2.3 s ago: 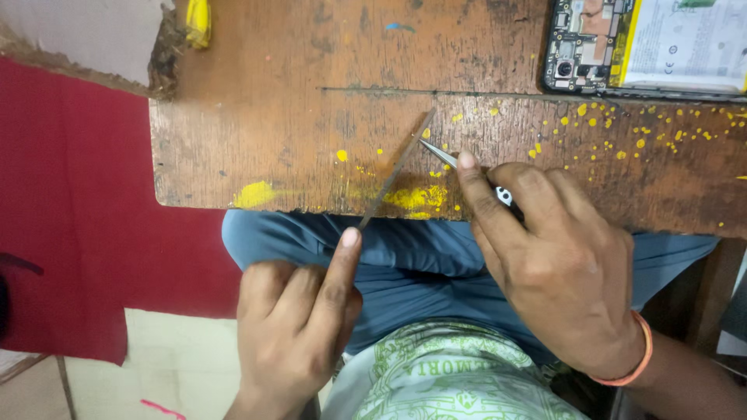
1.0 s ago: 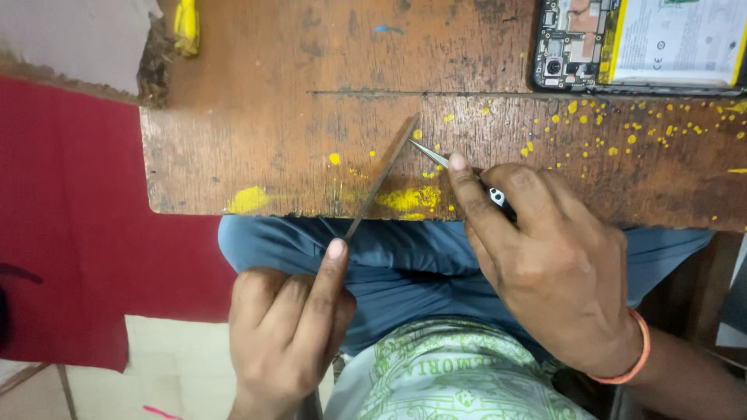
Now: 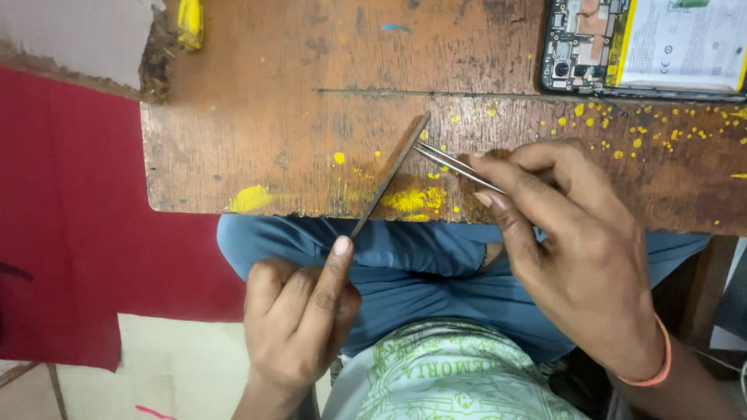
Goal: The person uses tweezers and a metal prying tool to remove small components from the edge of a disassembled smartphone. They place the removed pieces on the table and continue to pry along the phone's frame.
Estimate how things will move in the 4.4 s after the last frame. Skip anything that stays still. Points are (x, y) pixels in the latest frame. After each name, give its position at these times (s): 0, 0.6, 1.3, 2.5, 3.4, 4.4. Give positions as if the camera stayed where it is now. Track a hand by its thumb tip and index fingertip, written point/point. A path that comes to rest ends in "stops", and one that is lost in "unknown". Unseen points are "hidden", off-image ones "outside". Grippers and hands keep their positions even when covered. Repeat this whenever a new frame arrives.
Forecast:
flat metal file: (385, 184) (382, 189) (383, 192) (379, 192) (380, 195) (275, 24)
silver tweezers with holes: (490, 186) (494, 195) (497, 196) (498, 201) (498, 201) (523, 236)
left hand: (327, 270)/(339, 239) (329, 271)/(338, 243) (329, 280)/(345, 253) (324, 271)/(335, 246) (325, 270)/(337, 244) (466, 211)/(475, 191)
right hand: (490, 203)/(478, 162) (498, 230)/(463, 179) (492, 228)/(469, 177) (495, 230)/(469, 177) (496, 232)/(472, 178) (538, 248)/(514, 211)

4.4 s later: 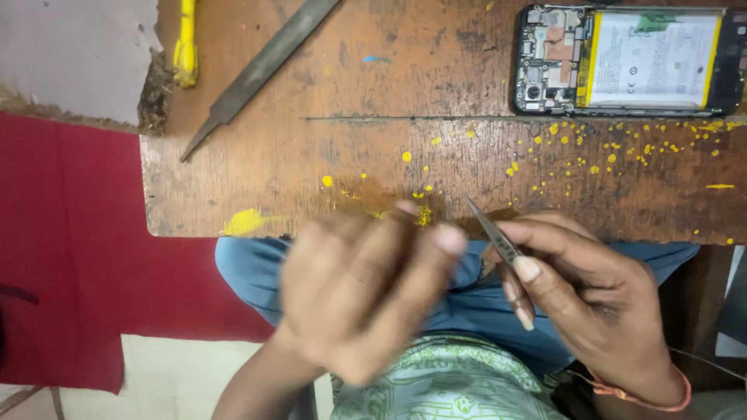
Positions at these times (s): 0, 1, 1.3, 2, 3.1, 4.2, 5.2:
silver tweezers with holes: (509, 252) (501, 265) (506, 258) (419, 229) (441, 212) stops
left hand: (445, 233)/(449, 217) (475, 245)/(490, 209) (493, 260)/(494, 208) (476, 187)/(478, 161) (474, 181)/(492, 153) (473, 177)/(487, 144) (474, 180)/(489, 142)
right hand: (524, 264)/(500, 228) (527, 282)/(498, 246) (517, 281)/(491, 244) (537, 190)/(549, 161) (512, 178)/(515, 141) (511, 182)/(504, 136) (512, 174)/(508, 136)

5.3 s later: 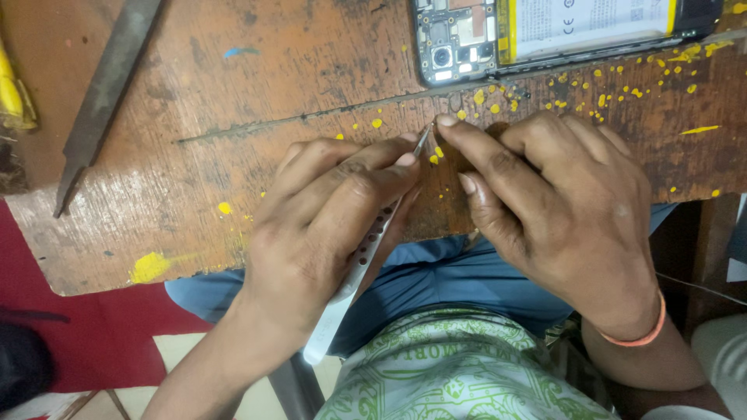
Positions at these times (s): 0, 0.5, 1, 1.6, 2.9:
left hand: (416, 197)/(409, 160) (412, 199)/(412, 159) (414, 201)/(418, 164) (415, 198)/(420, 157) (438, 201)/(403, 164)
right hand: (462, 173)/(450, 128) (464, 173)/(449, 125) (462, 172)/(451, 123) (464, 170)/(454, 121) (461, 177)/(466, 119)

